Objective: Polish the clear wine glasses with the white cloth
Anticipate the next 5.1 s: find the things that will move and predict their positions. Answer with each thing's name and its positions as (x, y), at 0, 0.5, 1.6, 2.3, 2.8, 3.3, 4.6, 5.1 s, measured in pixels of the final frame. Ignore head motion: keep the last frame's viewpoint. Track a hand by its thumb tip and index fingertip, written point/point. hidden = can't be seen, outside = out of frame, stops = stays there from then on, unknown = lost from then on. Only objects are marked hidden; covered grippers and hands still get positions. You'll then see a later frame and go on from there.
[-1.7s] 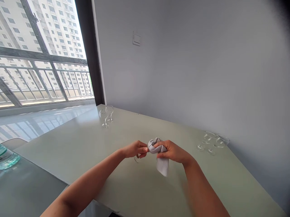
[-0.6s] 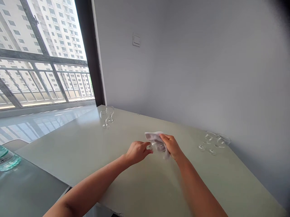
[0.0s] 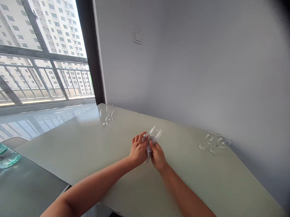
white cloth: (149, 149) (149, 155) (139, 164) (145, 170) (145, 170) (145, 170) (170, 143) (155, 147)
clear wine glass: (154, 137) (142, 137) (128, 126) (176, 135) (196, 138) stops
clear wine glass: (104, 116) (104, 116) (104, 116) (104, 116) (104, 116) (104, 116) (149, 132) (151, 142)
left hand: (147, 146)/(150, 136) (147, 139)/(145, 136) (134, 127)/(130, 123) (149, 149)/(150, 140) (149, 153)/(153, 146) (140, 138)/(139, 133) (143, 136)/(145, 134) (145, 142)/(149, 137)
right hand: (151, 140)/(148, 138) (147, 142)/(142, 145) (141, 155)/(141, 154) (172, 141)/(171, 142) (192, 141)/(190, 143) (192, 145)/(194, 144) (174, 138)/(173, 142) (154, 151)/(150, 145)

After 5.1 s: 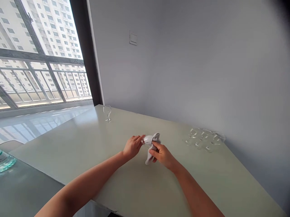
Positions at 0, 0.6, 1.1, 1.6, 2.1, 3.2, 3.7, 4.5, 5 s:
white cloth: (152, 146) (153, 153) (153, 151) (149, 151) (164, 136) (149, 139) (151, 152) (136, 155) (147, 150)
clear wine glass: (147, 140) (148, 148) (149, 144) (147, 143) (147, 140) (147, 136) (148, 136) (137, 136) (140, 139)
left hand: (142, 142)/(146, 136) (146, 150)/(147, 152) (148, 149)/(146, 148) (146, 147)/(144, 144) (144, 144)/(142, 149) (143, 145)/(144, 131) (147, 143)/(147, 136) (142, 137)/(141, 142) (144, 139)/(142, 135)
right hand: (150, 150)/(147, 144) (155, 156)/(150, 152) (154, 149)/(151, 147) (150, 148)/(147, 146) (165, 144)/(159, 140) (153, 141)/(149, 139) (152, 143)/(149, 145) (145, 156)/(140, 156) (153, 143)/(146, 144)

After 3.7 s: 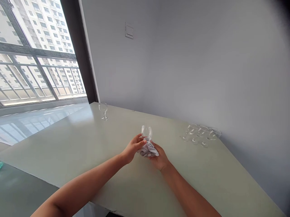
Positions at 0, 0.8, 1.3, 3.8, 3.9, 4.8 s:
white cloth: (149, 150) (134, 153) (145, 148) (130, 179) (130, 179) (149, 137)
clear wine glass: (146, 134) (135, 135) (138, 137) (178, 129) stops
clear wine glass: (103, 111) (103, 111) (103, 111) hidden hidden (134, 125)
left hand: (145, 141)/(145, 134) (140, 135)/(139, 140) (142, 137)/(140, 133) unknown
right hand: (150, 141)/(147, 143) (143, 154)/(138, 154) (151, 140)/(144, 142) (169, 147)/(171, 150) (166, 149)/(168, 151) (157, 131)/(158, 139)

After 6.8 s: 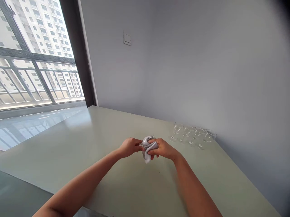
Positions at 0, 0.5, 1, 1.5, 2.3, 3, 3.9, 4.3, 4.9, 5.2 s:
white cloth: (149, 149) (152, 149) (165, 132) (148, 137) (147, 139) (147, 155) (142, 146) (139, 147) (144, 149) (148, 148)
clear wine glass: (146, 143) (148, 143) (147, 138) (144, 141) (146, 133) (145, 135) (136, 134) (135, 135) (134, 132) (137, 141)
left hand: (144, 148)/(140, 149) (146, 147)/(144, 149) (143, 141)/(145, 147) (143, 149)/(140, 155) (142, 143)/(144, 142) (143, 140)/(146, 137) (141, 138)/(141, 141) (140, 137)/(140, 140) (140, 135)/(137, 133) (145, 145)/(142, 140)
right hand: (149, 153)/(146, 150) (152, 152)/(149, 150) (167, 137)/(162, 132) (143, 144)/(141, 144) (156, 133)/(147, 133) (146, 140)/(140, 144) (140, 147)/(142, 138) (139, 154)/(137, 150) (144, 142)/(140, 145) (146, 142)/(143, 146)

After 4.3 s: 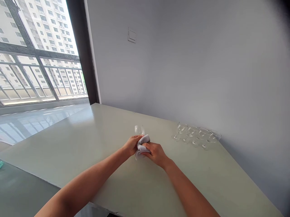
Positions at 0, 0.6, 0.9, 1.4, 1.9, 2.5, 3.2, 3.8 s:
white cloth: (143, 145) (148, 148) (152, 146) (137, 153) (144, 166) (144, 166) (144, 166) (149, 155)
clear wine glass: (140, 133) (138, 130) (141, 140) (131, 127) (141, 134) (171, 130) stops
left hand: (144, 136)/(143, 139) (144, 134)/(141, 131) (149, 144)/(146, 139) (138, 130)/(133, 129) (147, 140)/(144, 134) (149, 155)/(153, 143) (146, 144)/(147, 137) (140, 149)/(141, 147)
right hand: (142, 152)/(141, 148) (148, 140)/(144, 144) (150, 141)/(146, 144) (140, 149)/(139, 149) (145, 143)/(144, 146) (167, 137)/(166, 140) (156, 149)/(157, 151) (164, 151)/(164, 155)

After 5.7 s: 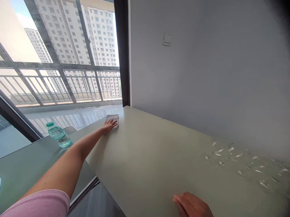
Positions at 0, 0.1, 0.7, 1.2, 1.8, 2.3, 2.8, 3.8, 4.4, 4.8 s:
white cloth: (112, 121) (106, 122) (140, 146) (181, 177) outside (188, 208) (186, 197) (184, 193) (191, 216) (185, 197)
clear wine glass: (227, 155) (227, 155) (227, 155) (227, 155) (227, 155) (227, 155) (227, 155) (227, 155) (232, 152) (197, 139)
clear wine glass: (215, 150) (215, 150) (215, 150) (215, 150) (215, 150) (215, 150) (206, 142) (142, 119) stops
left hand: (118, 124)/(117, 121) (113, 126)/(112, 122) (144, 157)/(146, 147) (170, 163)/(170, 157) (164, 159)/(164, 154) (202, 156)/(200, 148) (203, 150)/(203, 147) (142, 124)/(139, 121) (235, 164)/(229, 155) (198, 147)/(197, 145)

